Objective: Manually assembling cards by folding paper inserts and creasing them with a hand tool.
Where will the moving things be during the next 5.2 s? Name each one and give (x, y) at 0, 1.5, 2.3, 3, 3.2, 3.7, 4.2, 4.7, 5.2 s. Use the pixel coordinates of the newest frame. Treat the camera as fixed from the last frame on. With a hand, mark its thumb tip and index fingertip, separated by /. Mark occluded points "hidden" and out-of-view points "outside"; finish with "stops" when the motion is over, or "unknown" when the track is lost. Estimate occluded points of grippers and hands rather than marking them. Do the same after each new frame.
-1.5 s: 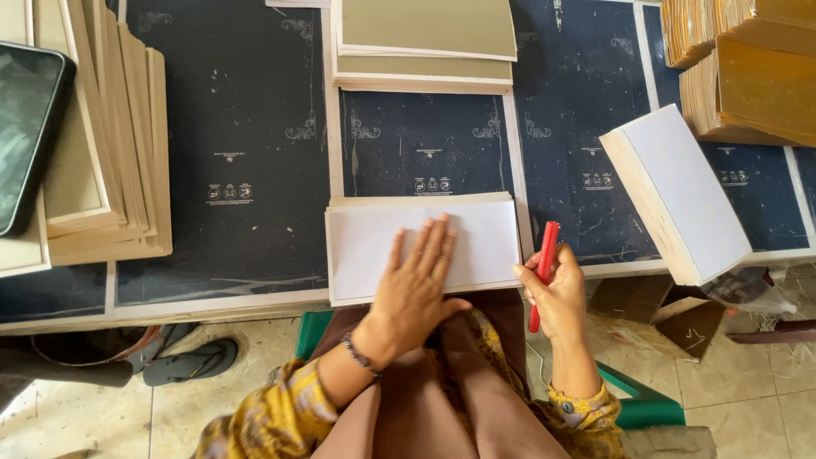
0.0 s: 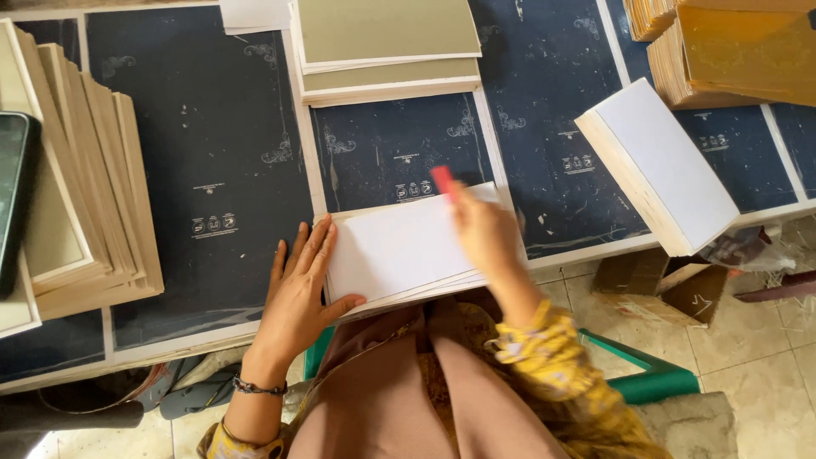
red marker-like creasing tool: (449, 191) (533, 222) (547, 220) (547, 219) (547, 219) (549, 217) (542, 208) (446, 120) (492, 104)
olive card with white border and gold back: (388, 28) (388, 28) (382, 61) (377, 72) (379, 72) (385, 26) (388, 140) (391, 161) outside
left hand: (369, 302)/(336, 229) (409, 319)/(421, 230) (353, 101)/(351, 94) (382, 130)/(369, 76) (370, 122)/(368, 84) (337, 46)/(343, 40) (360, 111)/(357, 104) (380, 127)/(377, 125) (206, 29)/(212, 25)
right hand: (455, 211)/(450, 186) (532, 214)/(534, 199) (526, 215)/(529, 213) (527, 219)/(529, 214) (527, 219)/(530, 214) (529, 222)/(532, 216) (523, 208)/(524, 201) (442, 137)/(444, 118) (472, 106)/(496, 108)

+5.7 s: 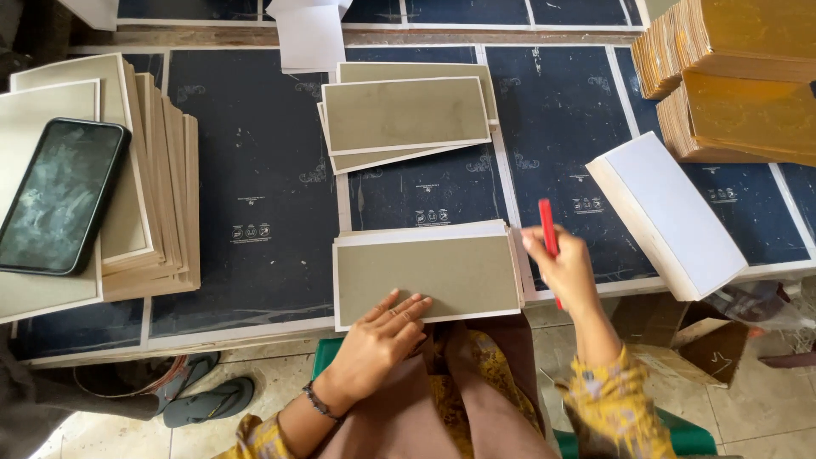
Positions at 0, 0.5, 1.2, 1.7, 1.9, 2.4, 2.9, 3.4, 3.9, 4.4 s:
red marker-like creasing tool: (551, 242) (534, 264) (551, 264) (559, 264) (555, 262) (500, 232) (496, 285) (550, 294) stops
white paper insert: (310, 40) (310, 40) (317, 50) (393, 93) (410, 196) (489, 303) (440, 300) (430, 272) stops
left hand: (423, 334)/(415, 334) (337, 262)/(337, 252) (315, 46)/(311, 15) (370, 92)/(344, 81) (386, 191)/(367, 183) (447, 348)/(466, 295) (387, 286)/(383, 284) (339, 300)/(340, 304) stops
right hand: (527, 240)/(522, 237) (515, 267)/(516, 266) (530, 262)/(523, 262) (535, 255)/(531, 250) (520, 253)/(516, 249) (463, 277)/(466, 276) (475, 291)/(469, 291) (523, 289)/(528, 286) (521, 290)/(527, 288) (519, 295)/(525, 296)

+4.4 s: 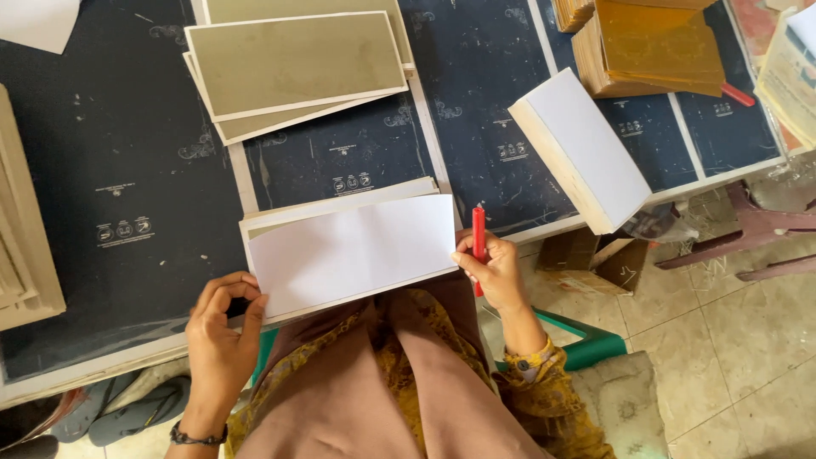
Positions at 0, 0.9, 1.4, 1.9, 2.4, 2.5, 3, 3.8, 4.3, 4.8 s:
red marker-like creasing tool: (478, 247) (459, 250) (459, 238) (365, 224) (308, 223) (390, 199) (384, 259) (398, 211) (477, 211) (501, 214)
olive card with white border: (297, 64) (297, 64) (297, 64) (297, 64) (297, 64) (297, 64) (297, 64) (297, 64) (306, 61) (358, 171)
left hand: (258, 297)/(257, 296) (269, 304)/(261, 287) (311, 291)/(277, 237) (303, 295)/(261, 238) (288, 296)/(259, 237) (287, 297)/(260, 238) (293, 292)/(260, 234) (284, 249)/(262, 234) (260, 129)/(236, 31) (294, 250)/(280, 141)
right hand: (453, 255)/(459, 255) (447, 262)/(450, 255) (454, 253)/(456, 232) (375, 241)/(354, 201) (326, 248)/(305, 211) (396, 222)/(388, 189) (390, 282)/(384, 248) (398, 234)/(397, 201) (475, 204)/(479, 184) (502, 205)/(503, 186)

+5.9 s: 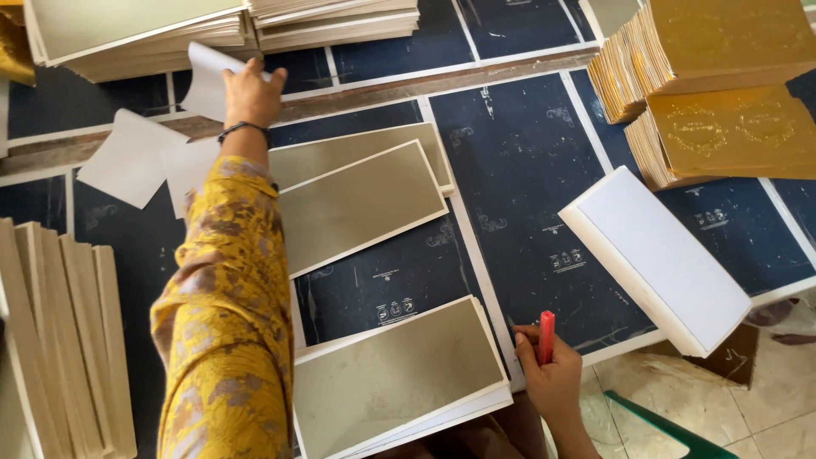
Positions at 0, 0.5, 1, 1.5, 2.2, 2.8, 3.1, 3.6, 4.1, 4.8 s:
red marker-like creasing tool: (546, 342) (557, 351) (472, 409) (476, 429) (461, 424) (454, 424) (446, 427) (456, 377) (490, 455) outside
white paper insert: (214, 82) (303, 197) (386, 406) (379, 420) (382, 430) (376, 425) (371, 436) outside outside outside
left hand: (282, 68)/(265, 64) (276, 217)/(254, 220) (356, 410)/(336, 410) (361, 421)/(340, 425) (372, 442)/(349, 444) (368, 437)/(345, 437) (364, 444)/(339, 450) (429, 458)/(420, 431) outside/(412, 457) outside/(418, 450)
right hand: (521, 337)/(517, 332) (527, 339)/(519, 330) (430, 405)/(430, 388) (439, 413)/(439, 407) (428, 409)/(428, 389) (419, 413)/(418, 396) (415, 418)/(422, 417) (428, 412)/(437, 405) outside outside

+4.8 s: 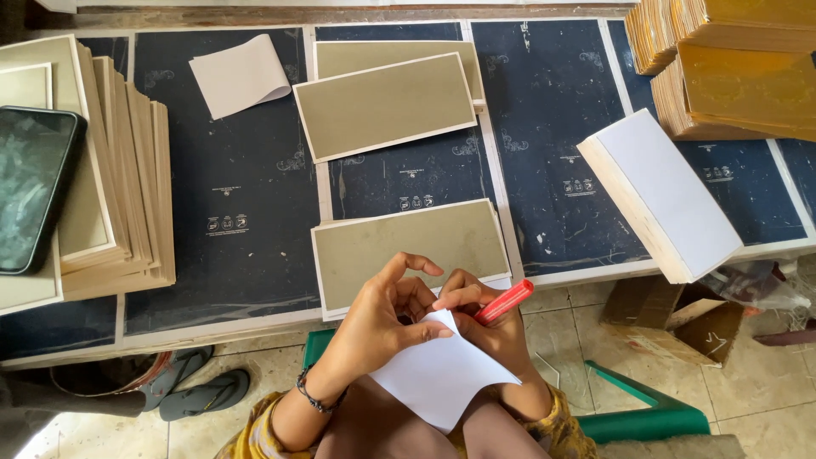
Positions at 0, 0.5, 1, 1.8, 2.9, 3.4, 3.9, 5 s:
red marker-like creasing tool: (502, 303) (509, 302) (504, 311) (564, 278) (544, 260) (537, 263) (534, 268) (520, 245)
white paper insert: (441, 370) (468, 365) (441, 362) (403, 297) (416, 250) (407, 257) (404, 257) (421, 257)
left hand: (453, 330)/(437, 278) (456, 329)/(468, 314) (439, 310)/(448, 307) (332, 276)/(325, 281) (329, 296)/(320, 297) (327, 299)/(324, 302) (324, 303)/(318, 303) (377, 292)/(349, 232)
right hand: (452, 315)/(438, 308) (454, 310)/(454, 313) (455, 297)/(457, 300) (517, 273)/(524, 261) (513, 262)/(521, 260) (504, 266)/(512, 268) (502, 271)/(512, 272) (518, 259)/(527, 233)

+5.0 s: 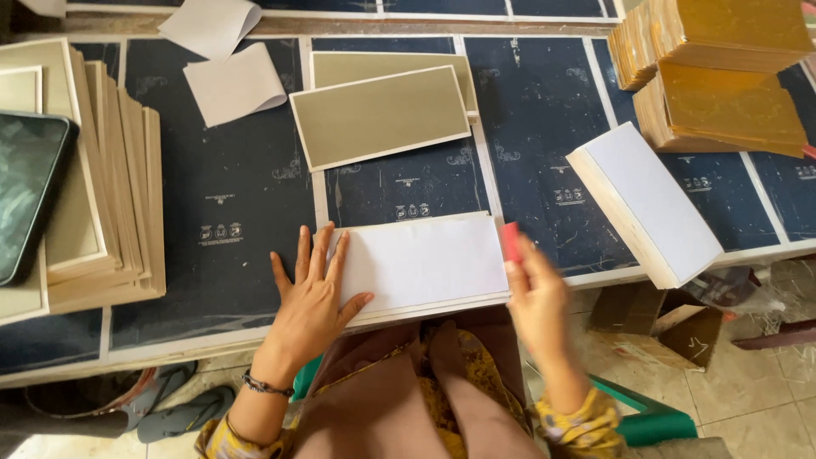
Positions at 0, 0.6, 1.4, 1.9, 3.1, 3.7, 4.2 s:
red marker-like creasing tool: (514, 249) (438, 248) (413, 250) (395, 252) (553, 266) (559, 260) (559, 260)
olive card with white border: (380, 117) (380, 117) (380, 117) (380, 117) (405, 150) (433, 180) (412, 257)
left hand: (374, 297)/(345, 237) (353, 302)/(335, 237) (356, 249)/(351, 216) (393, 272)/(388, 229) (357, 197)/(337, 107) (384, 258)/(379, 153) (309, 126)/(301, 111)
right hand: (512, 262)/(520, 237) (434, 246)/(435, 224) (339, 321)/(338, 323) (402, 274)/(402, 249) (560, 244)/(561, 227) (557, 226)/(547, 223) (549, 232)/(541, 226)

